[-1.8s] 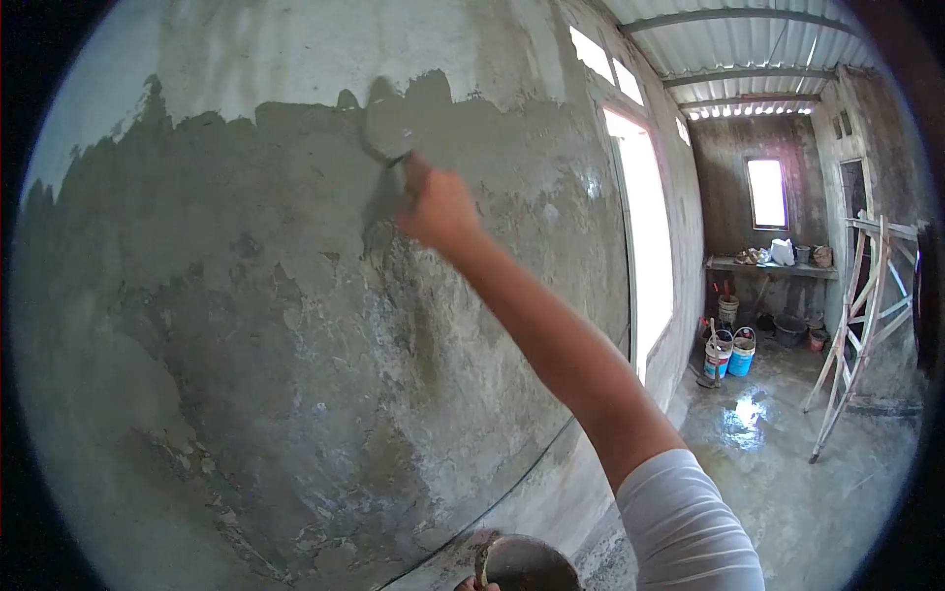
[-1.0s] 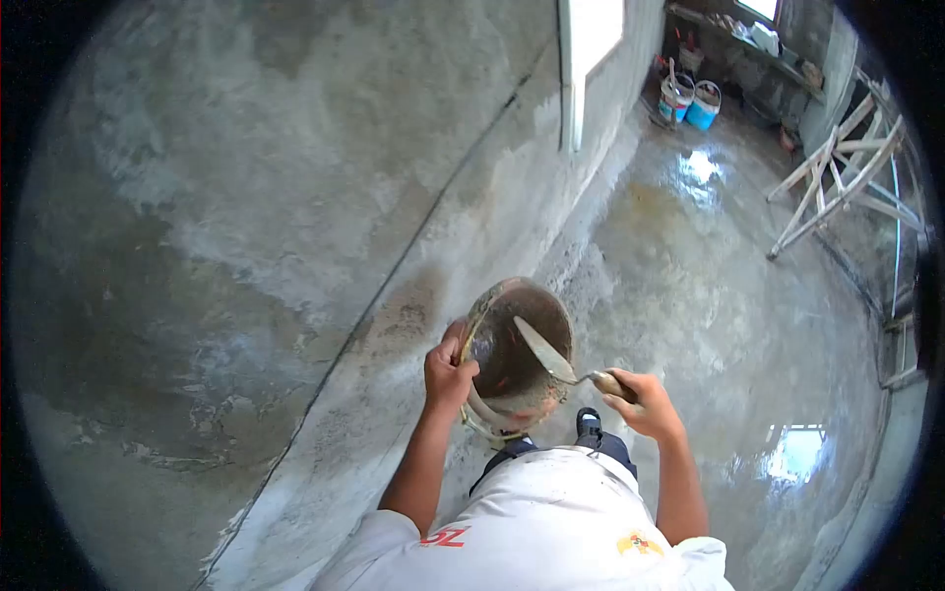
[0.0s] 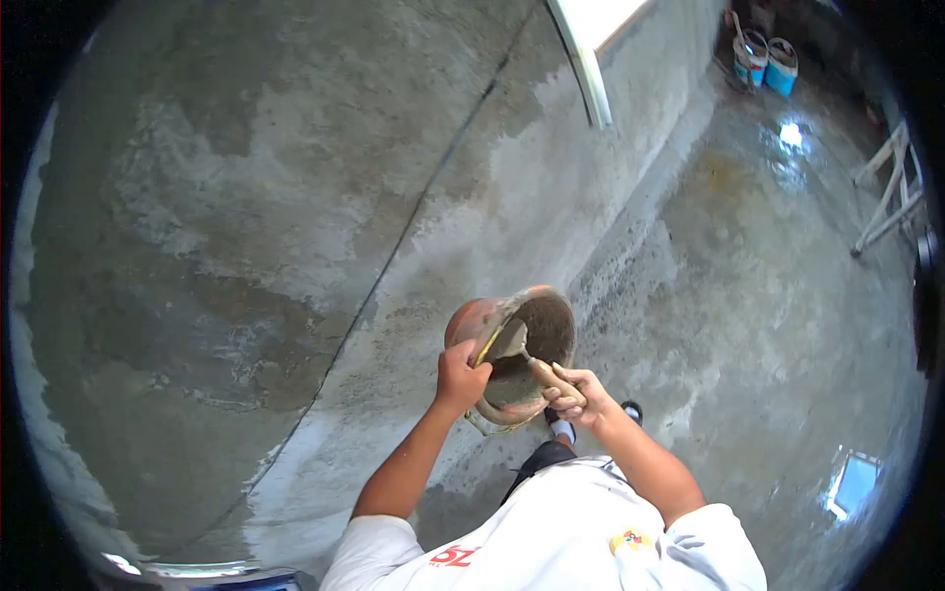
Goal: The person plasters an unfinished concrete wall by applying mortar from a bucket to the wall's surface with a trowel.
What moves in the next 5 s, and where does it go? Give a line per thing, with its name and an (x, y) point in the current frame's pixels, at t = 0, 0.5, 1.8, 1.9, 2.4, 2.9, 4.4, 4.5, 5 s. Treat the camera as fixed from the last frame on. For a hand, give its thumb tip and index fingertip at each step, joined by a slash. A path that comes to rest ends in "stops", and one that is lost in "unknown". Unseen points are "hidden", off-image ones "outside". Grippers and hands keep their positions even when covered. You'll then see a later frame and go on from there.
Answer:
mortar-stained bucket with yellow handle: (511, 353) (500, 342) (413, 347) (412, 348) (411, 360) (444, 373) (465, 379) (475, 374) (545, 355)
pointed trowel with wooden handle: (520, 350) (520, 269) hidden hidden hidden (160, 352) (280, 294) (385, 266) (622, 341)
left hand: (486, 367)/(480, 367) (453, 355)/(450, 347) (390, 353)/(387, 355) (385, 352)/(384, 354) (386, 364)/(383, 366) (413, 367)/(408, 371) (427, 385)/(426, 375) (435, 380)/(434, 370) (497, 354)/(494, 351)
right hand: (559, 366)/(541, 369) (593, 311)/(553, 315) (71, 139)/(71, 117) (64, 168)/(61, 148) (65, 216)/(51, 196) (221, 349)/(175, 336) (322, 321)/(300, 299) (442, 322)/(435, 302) (657, 405)/(655, 377)

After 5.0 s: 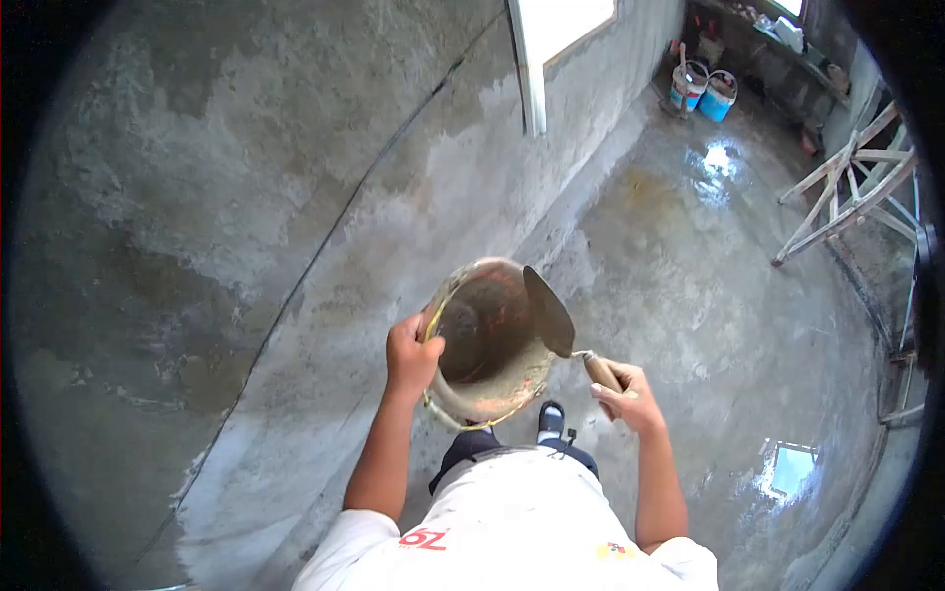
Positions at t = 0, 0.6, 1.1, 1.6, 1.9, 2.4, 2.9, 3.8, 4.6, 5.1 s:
mortar-stained bucket with yellow handle: (484, 341) (511, 321) (484, 317) (482, 321) (488, 348) (425, 315) (429, 309) (422, 230) (418, 241) (466, 258)
pointed trowel with wooden handle: (558, 328) (485, 353) (461, 355) (501, 332) (468, 373) (490, 282) outside hidden hidden (399, 126)
left hand: (437, 341)/(433, 339) (458, 313)/(465, 303) (434, 303)/(441, 295) (445, 294)/(442, 291) (471, 309)/(461, 303) (361, 318)/(364, 290) (389, 310)/(388, 308) (397, 219)/(392, 220) (392, 241)/(391, 242) (433, 271)/(428, 270)
right hand: (597, 386)/(591, 362) (524, 380)/(524, 360) (501, 379)/(497, 357) (534, 346)/(528, 325) (511, 371)/(513, 370) (563, 322)/(533, 326) (434, 46)/(406, 61) unknown

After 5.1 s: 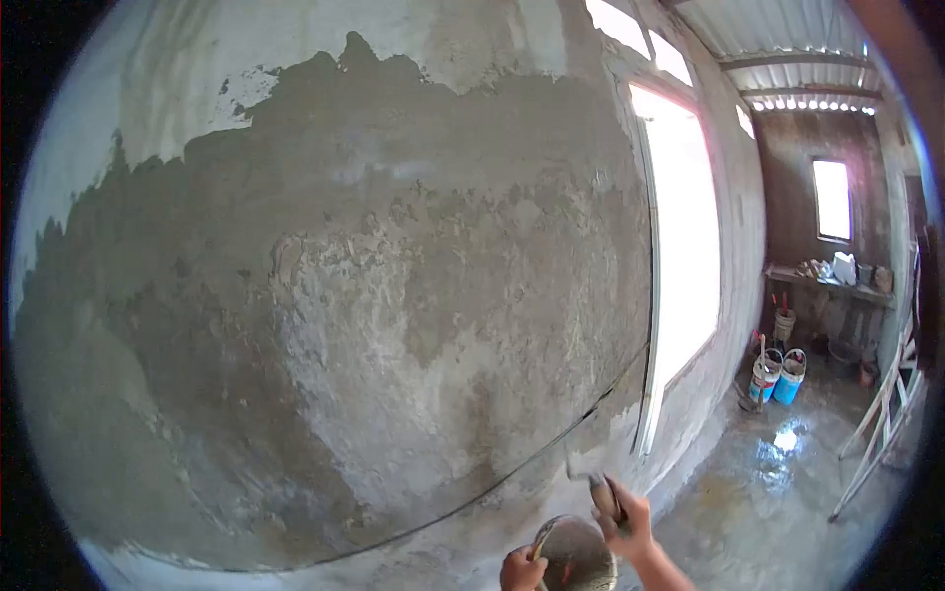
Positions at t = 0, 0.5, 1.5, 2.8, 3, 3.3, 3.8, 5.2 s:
mortar-stained bucket with yellow handle: (573, 557) (616, 584) (617, 556) (587, 514) (584, 511) (586, 511) (580, 519) (673, 556)
pointed trowel with wooden handle: (585, 461) (646, 586) (663, 541) (498, 166) (490, 102) (364, 133) (446, 153) (674, 551)
left hand: (542, 561)/(535, 559) (596, 570)/(607, 552) (576, 547)/(580, 539) (559, 510)/(553, 513) (562, 507)/(554, 510) (558, 510)/(550, 513) (550, 520)/(544, 520) (650, 535)/(644, 525)
right hand: (600, 509)/(606, 481) outside/(673, 584) (700, 570)/(676, 570) (542, 211)/(542, 180) (514, 150)/(522, 136) (410, 189)/(417, 157) (483, 224)/(482, 178) (686, 575)/(685, 560)

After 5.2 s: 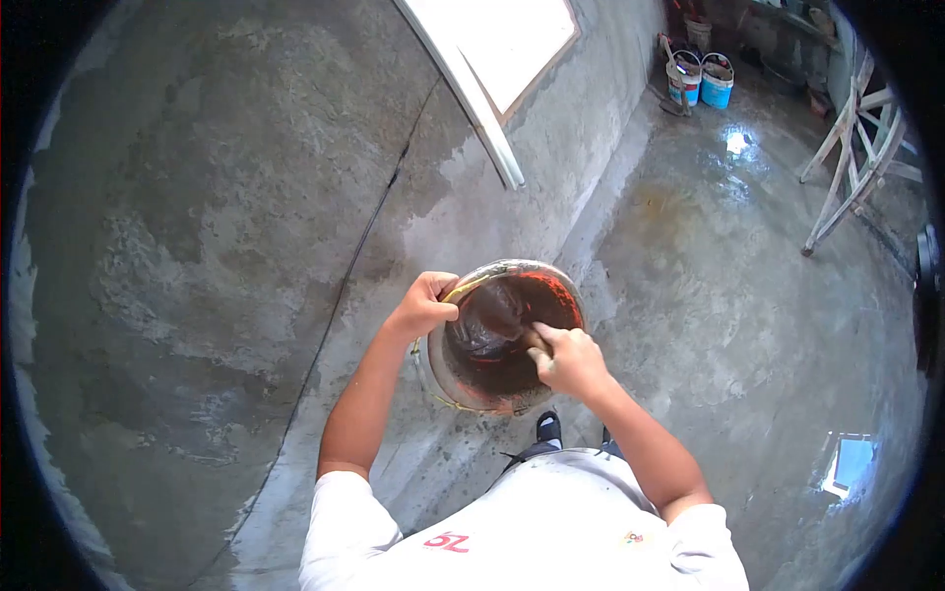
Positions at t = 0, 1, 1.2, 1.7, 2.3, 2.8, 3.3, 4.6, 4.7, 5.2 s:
mortar-stained bucket with yellow handle: (502, 335) (515, 344) (501, 348) (444, 324) (425, 339) (396, 316) (403, 314) (389, 336) (389, 337) (383, 343)
pointed trowel with wooden handle: (511, 324) (508, 369) (492, 371) (480, 292) (92, 102) (79, 150) (60, 148) (47, 186) (36, 254) (59, 142)
left hand: (456, 313)/(441, 304) (502, 307)/(496, 302) (476, 314)/(468, 310) (394, 337)/(392, 320) (401, 344)/(399, 340) (372, 324)/(373, 315) (380, 320)/(380, 321) (366, 343)/(366, 345) (366, 344)/(365, 347) (359, 352)/(357, 355)
right hand: (537, 356)/(536, 333) (546, 365)/(552, 369) (542, 369)/(532, 381) (566, 305)/(534, 321) (120, 92)/(133, 93) (120, 147)/(102, 136) (79, 157)/(80, 139) (70, 199)/(69, 186) (65, 258)/(60, 247) (81, 161)/(75, 140)

